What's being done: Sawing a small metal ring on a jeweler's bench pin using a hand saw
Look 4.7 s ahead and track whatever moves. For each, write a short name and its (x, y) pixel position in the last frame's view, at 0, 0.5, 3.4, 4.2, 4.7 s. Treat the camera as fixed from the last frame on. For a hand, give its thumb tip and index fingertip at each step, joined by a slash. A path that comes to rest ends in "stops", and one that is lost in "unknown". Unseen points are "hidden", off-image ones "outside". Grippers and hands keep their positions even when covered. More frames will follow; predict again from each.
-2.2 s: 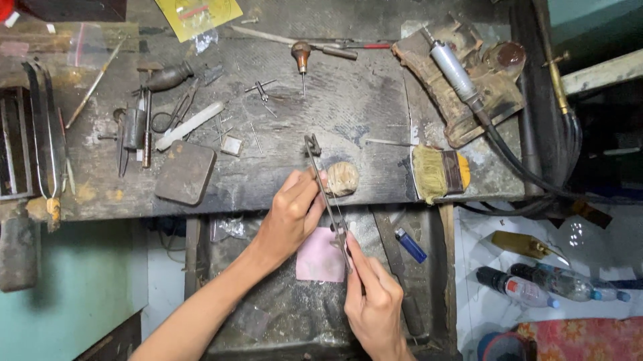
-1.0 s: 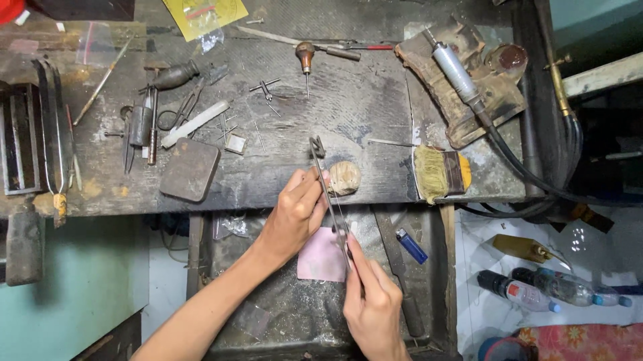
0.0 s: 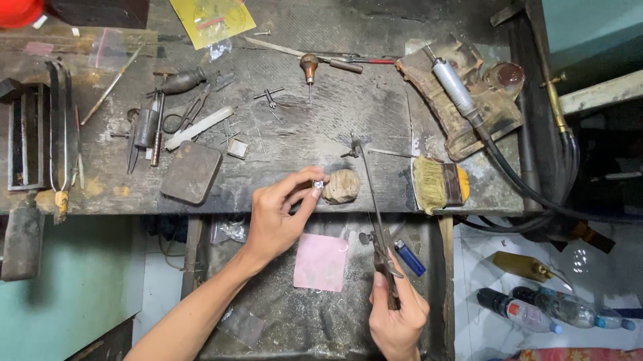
jeweler's hand saw: (379, 223) (392, 228) (401, 228) (383, 224) (349, 245)
small silver ring: (318, 185) (317, 187) (298, 183) stops
white wax candle: (199, 127) (199, 127) (199, 127) (202, 114) (310, 265)
left hand: (316, 191)/(323, 180) (317, 197)/(313, 184) (317, 360)/outside (195, 125)/(192, 123) (304, 260)/(320, 246)
right hand: (380, 276)/(389, 254) (386, 277)/(391, 261) (393, 282)/(392, 278) (378, 284)/(374, 279) (346, 299)/(350, 278)

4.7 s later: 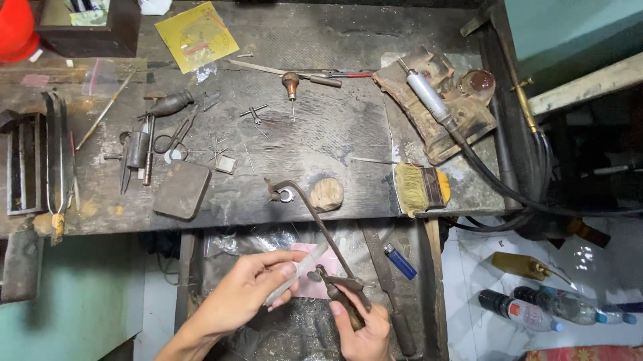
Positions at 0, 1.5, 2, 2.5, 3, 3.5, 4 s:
jeweler's hand saw: (337, 253) (366, 222) (330, 207) (329, 206) (327, 201) (326, 204) (316, 211)
small silver ring: (285, 195) (308, 197) (311, 198) hidden hidden hidden hidden
white wax candle: (296, 274) (162, 145) stops
left hand: (291, 268)/(307, 254) (308, 199)/(309, 190) (303, 200)/(308, 192) (307, 201)/(306, 200) stops
right hand: (336, 306)/(339, 285) (351, 284)/(365, 256) (335, 258)/(340, 237) (331, 252)/(333, 232) (331, 252)/(332, 232) (329, 251)/(330, 234) (327, 261)/(332, 240)

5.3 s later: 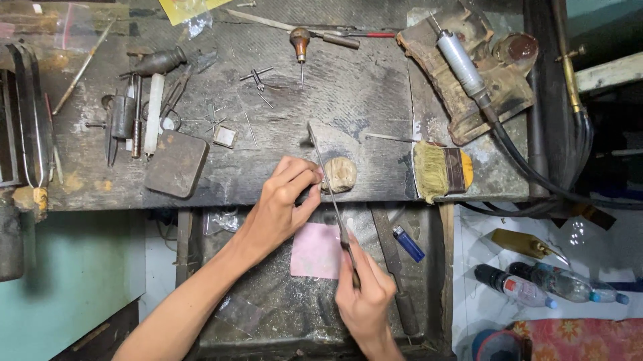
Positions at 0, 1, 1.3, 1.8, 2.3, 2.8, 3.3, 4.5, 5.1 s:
jeweler's hand saw: (334, 203) (338, 218) (339, 221) (327, 191) (336, 216) (323, 197) (332, 218) (323, 201) (324, 208)
right hand: (342, 253)/(348, 233) (346, 267)/(351, 244) (348, 270)/(352, 248) (342, 249)/(347, 225) (351, 272)/(353, 246) (345, 256)/(346, 229) (353, 277)/(352, 249) (346, 261)/(348, 233) (348, 264)/(349, 237)

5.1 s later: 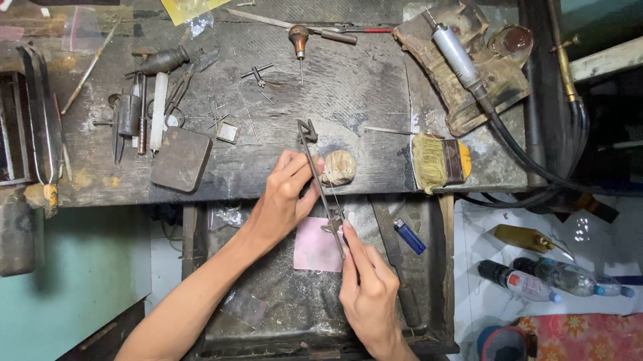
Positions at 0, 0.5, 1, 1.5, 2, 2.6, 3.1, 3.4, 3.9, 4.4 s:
jeweler's hand saw: (323, 199) (329, 202) (331, 208) (332, 206) (328, 196) (331, 198) (335, 205) (361, 205) (394, 184) (439, 194)
small silver ring: hidden hidden hidden hidden hidden hidden hidden (312, 168) (306, 168) (286, 165)
left hand: (323, 173)/(312, 180) (322, 173)/(312, 182) (321, 174)/(312, 184) (320, 175)/(311, 186) (320, 174)/(312, 185) (321, 174)/(315, 183) (317, 173)/(314, 180) (308, 173)/(316, 165) (300, 173)/(312, 160) (310, 174)/(316, 158)
right hand: (348, 252)/(348, 226) (354, 259)/(352, 231) (356, 265)/(354, 237) (356, 265)/(353, 237) (352, 259)/(351, 230) (357, 262)/(352, 232) (360, 268)/(356, 239) (359, 267)/(358, 255) (367, 249)/(373, 230) (402, 256)/(412, 235)

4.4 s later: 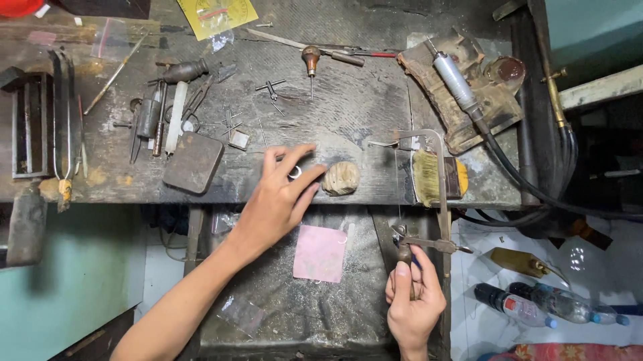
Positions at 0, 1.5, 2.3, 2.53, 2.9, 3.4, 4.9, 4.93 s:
jeweler's hand saw: (438, 209) (377, 206) (354, 191) (340, 188) (343, 190) (347, 189) (333, 194) (333, 194)
small silver ring: (294, 172) (325, 175) (321, 176) (324, 175) (324, 178) (329, 177) hidden hidden
right hand: (401, 267)/(411, 248) (367, 268)/(375, 244) (353, 243)/(356, 221) (347, 242)/(356, 225) (348, 243)/(357, 225) (351, 243)/(359, 226) (342, 242)/(349, 224) (342, 242)/(349, 223)

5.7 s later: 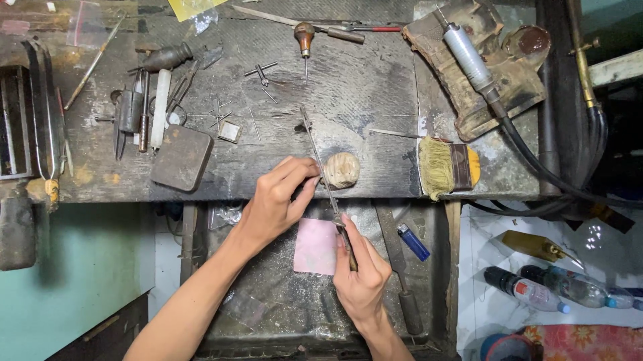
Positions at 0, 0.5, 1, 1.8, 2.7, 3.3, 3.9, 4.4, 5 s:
jeweler's hand saw: (328, 189) (328, 186) (328, 186) (325, 190) (344, 210) (344, 203) (322, 191) stops
left hand: (316, 179)/(316, 176) (317, 178)/(317, 175) (316, 178)/(316, 176) (315, 178)/(315, 177) (316, 177)/(321, 171) (318, 177)/(325, 166) (313, 173)/(315, 169) stops
right hand: (342, 238)/(346, 218) (341, 238)/(347, 218) (341, 238)/(346, 218) (346, 243)/(344, 220) (352, 267)/(361, 250) (355, 253)/(363, 236) (340, 238)/(343, 220) (336, 238)/(339, 217) (332, 239)/(337, 218)

